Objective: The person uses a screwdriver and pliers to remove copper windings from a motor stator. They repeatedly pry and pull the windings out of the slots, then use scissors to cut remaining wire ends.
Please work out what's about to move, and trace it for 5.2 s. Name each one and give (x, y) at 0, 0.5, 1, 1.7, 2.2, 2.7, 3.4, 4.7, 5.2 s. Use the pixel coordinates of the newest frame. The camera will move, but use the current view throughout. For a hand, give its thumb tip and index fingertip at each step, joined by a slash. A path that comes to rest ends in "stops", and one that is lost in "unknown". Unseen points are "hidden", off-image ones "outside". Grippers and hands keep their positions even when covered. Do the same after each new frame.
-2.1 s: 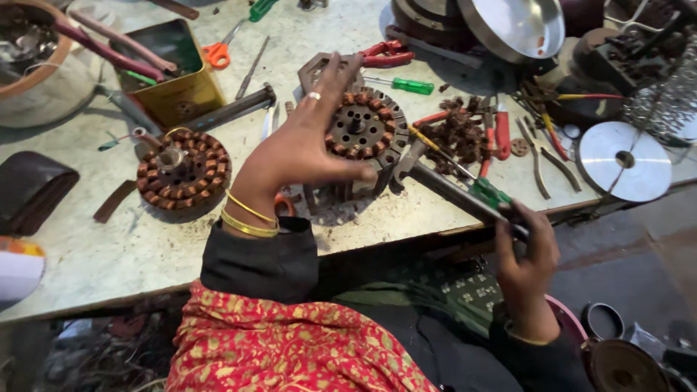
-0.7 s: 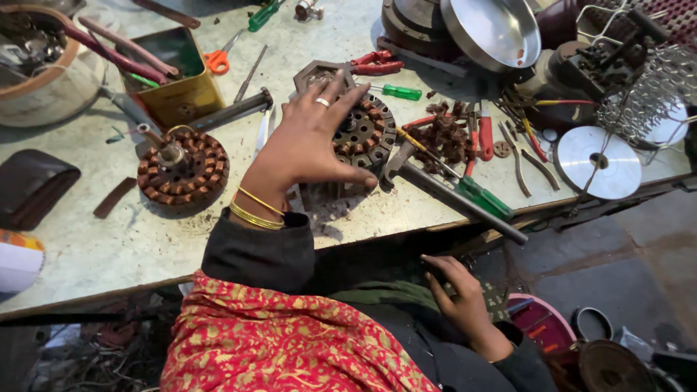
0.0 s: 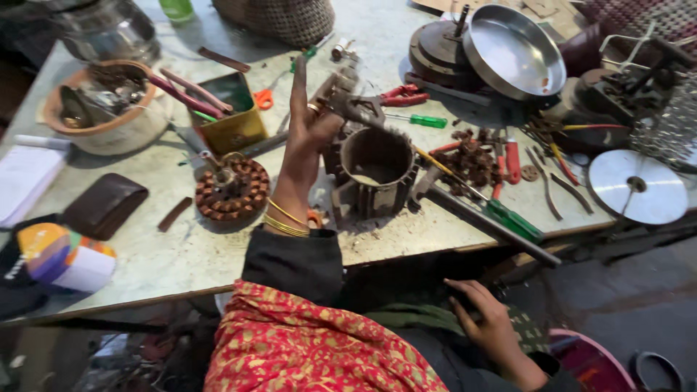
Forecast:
partly stripped motor stator with shaft: (351, 107) (296, 99) (302, 101) (298, 99) (303, 102) (354, 104) (325, 115) (330, 111) (353, 110)
left hand: (332, 126)/(301, 65) (234, 107)/(295, 70) (237, 108)/(298, 70) (232, 112)/(290, 69) (246, 110)/(298, 78) (343, 138)/(339, 82) (285, 112)/(320, 101) (319, 117)/(326, 82) (354, 125)/(336, 83)
right hand: (451, 302)/(450, 283) (440, 302)/(438, 284) (440, 301)/(437, 284) (443, 303)/(438, 287) (443, 303)/(438, 287) (445, 304)/(441, 289) (434, 278)/(426, 257) (356, 209)/(355, 162) (356, 183)/(356, 148)

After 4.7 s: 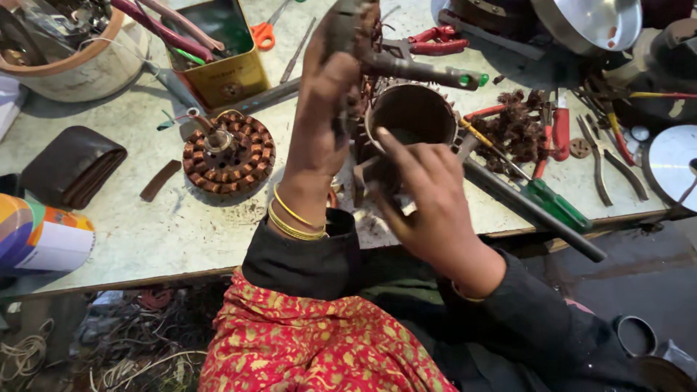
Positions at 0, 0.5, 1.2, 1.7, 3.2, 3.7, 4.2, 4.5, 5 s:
partly stripped motor stator with shaft: (354, 60) (385, 60) (399, 45) (417, 76) (411, 111) stops
long green-handled screwdriver with yellow sleeve: (518, 171) (518, 171) (518, 171) (518, 171) (514, 164) (544, 157) (568, 239) (573, 239) (583, 244)
left hand: (341, 70)/(348, 13) (389, 83)/(361, 16) (308, 41)/(315, 11) (350, 69)/(357, 44) (426, 166)/(399, 63) (419, 178)/(407, 71) (424, 174)/(406, 66) (424, 175)/(408, 71) (425, 175)/(410, 72)
right hand: (378, 190)/(383, 133) (379, 158)/(385, 113) (444, 112)/(432, 81) (473, 120)/(449, 116) (541, 195)/(551, 181) (607, 231)/(616, 213) (681, 337)/(671, 287) outside/(669, 287) outside

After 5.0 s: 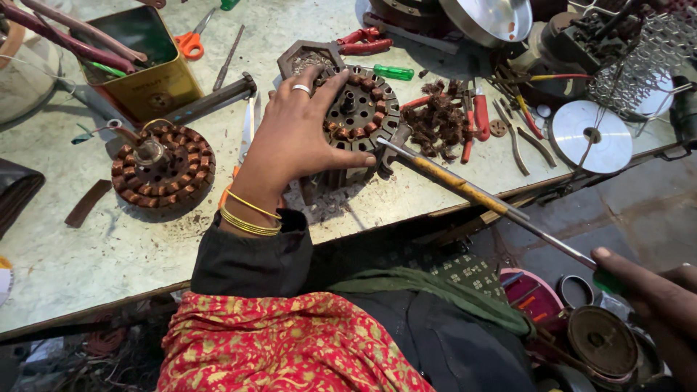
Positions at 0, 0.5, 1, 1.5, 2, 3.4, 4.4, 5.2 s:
partly stripped motor stator with shaft: (353, 110) (352, 110) (348, 108) (347, 108) (340, 107) (352, 94) (235, 45) (249, 63)
long green-handled screwdriver with yellow sleeve: (512, 216) (491, 204) (441, 210) (466, 190) (452, 197) (514, 223) (403, 243) (364, 225)
left hand: (369, 168)/(343, 71) (367, 169)/(343, 74) (366, 164)/(342, 64) (365, 69)/(341, 53) (354, 62)/(347, 61) (357, 149)/(339, 16) (131, 63)/(215, 23) (155, 81)/(225, 45)
right hand: (632, 298)/(605, 257) (597, 293)/(571, 239) (479, 280)/(479, 235) (533, 270)/(513, 208) (517, 271)/(507, 222) (543, 313)/(540, 274) (454, 316)/(449, 272) (435, 304)/(419, 257)

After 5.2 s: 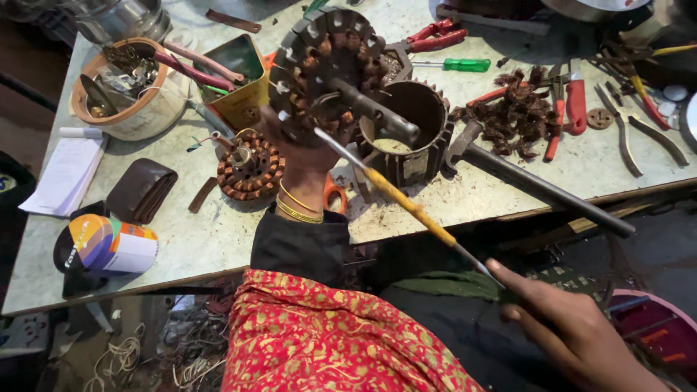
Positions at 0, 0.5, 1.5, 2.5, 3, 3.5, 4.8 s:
partly stripped motor stator with shaft: (325, 78) (344, 81) (346, 83) (304, 73) (346, 79) (354, 68) (395, 107)
long green-handled screwdriver with yellow sleeve: (430, 224) (433, 208) (400, 198) (447, 230) (429, 232) (491, 202) (566, 192)
left hand: (254, 105)/(305, 67) (276, 111)/(324, 83) (268, 112)/(328, 75) (237, 105)/(286, 58) (278, 124)/(330, 71) (387, 112)/(332, 37) (416, 158)/(380, 47)
right hand: (514, 316)/(496, 262) (505, 296)/(489, 247) (475, 279)/(444, 251) (512, 312)/(501, 270) (498, 312)/(487, 272) (533, 296)/(530, 257) (667, 308)/(660, 245)

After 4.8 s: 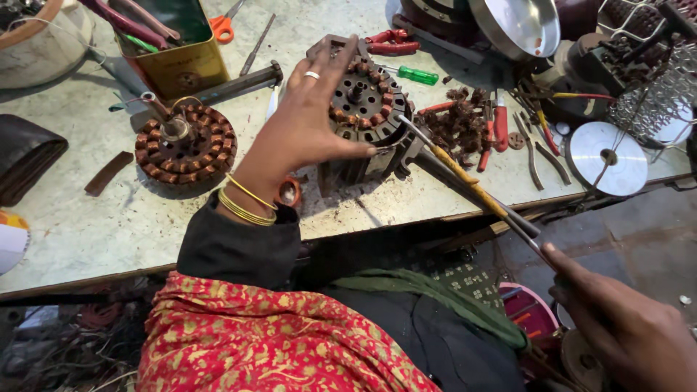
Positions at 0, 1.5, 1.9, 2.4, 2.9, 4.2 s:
partly stripped motor stator with shaft: (357, 102) (365, 118) (354, 111) (359, 111) (364, 68) (366, 110)
long green-handled screwdriver with yellow sleeve: (490, 203) (437, 215) (444, 203) (552, 173) (501, 139) (510, 140)
left hand: (370, 157)/(351, 38) (392, 64)/(388, 71) (380, 57)/(384, 64) (389, 163)/(380, 59) (400, 114)/outside (321, 28)/(353, 20)
right hand: (554, 298)/(552, 249) (489, 278)/(473, 259) (522, 276)/(513, 231) (574, 240)/(591, 212) (515, 181)/(542, 144) (381, 64)/(371, 41)

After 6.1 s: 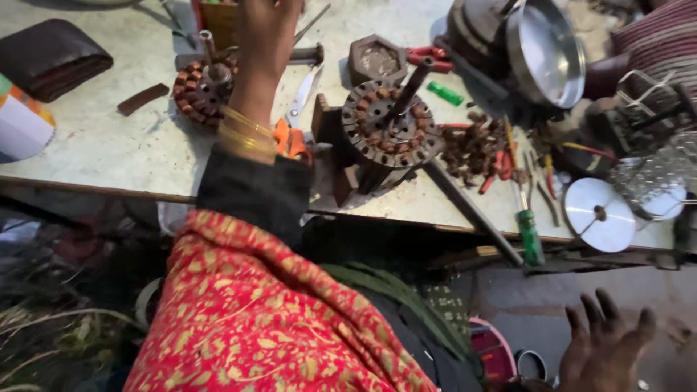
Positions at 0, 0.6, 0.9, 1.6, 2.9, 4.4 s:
large orange-handled scissors: (291, 122) (312, 129) (296, 122) (196, 102) (275, 199) (363, 264)
ribbed cylindrical motor housing: (367, 161) (367, 161) (367, 161) (367, 161) (406, 174) (444, 213)
left hand: outside/(292, 2) (324, 184)/(312, 164) (269, 122)/(263, 122) (71, 124)/(100, 112) (163, 173)/(192, 169) (355, 360)/(374, 347)
right hand: (653, 325)/(649, 306) (661, 364)/(622, 345) (648, 380)/(659, 364) (577, 350)/(582, 338) (453, 205)/(455, 179) (457, 322)/(468, 304)

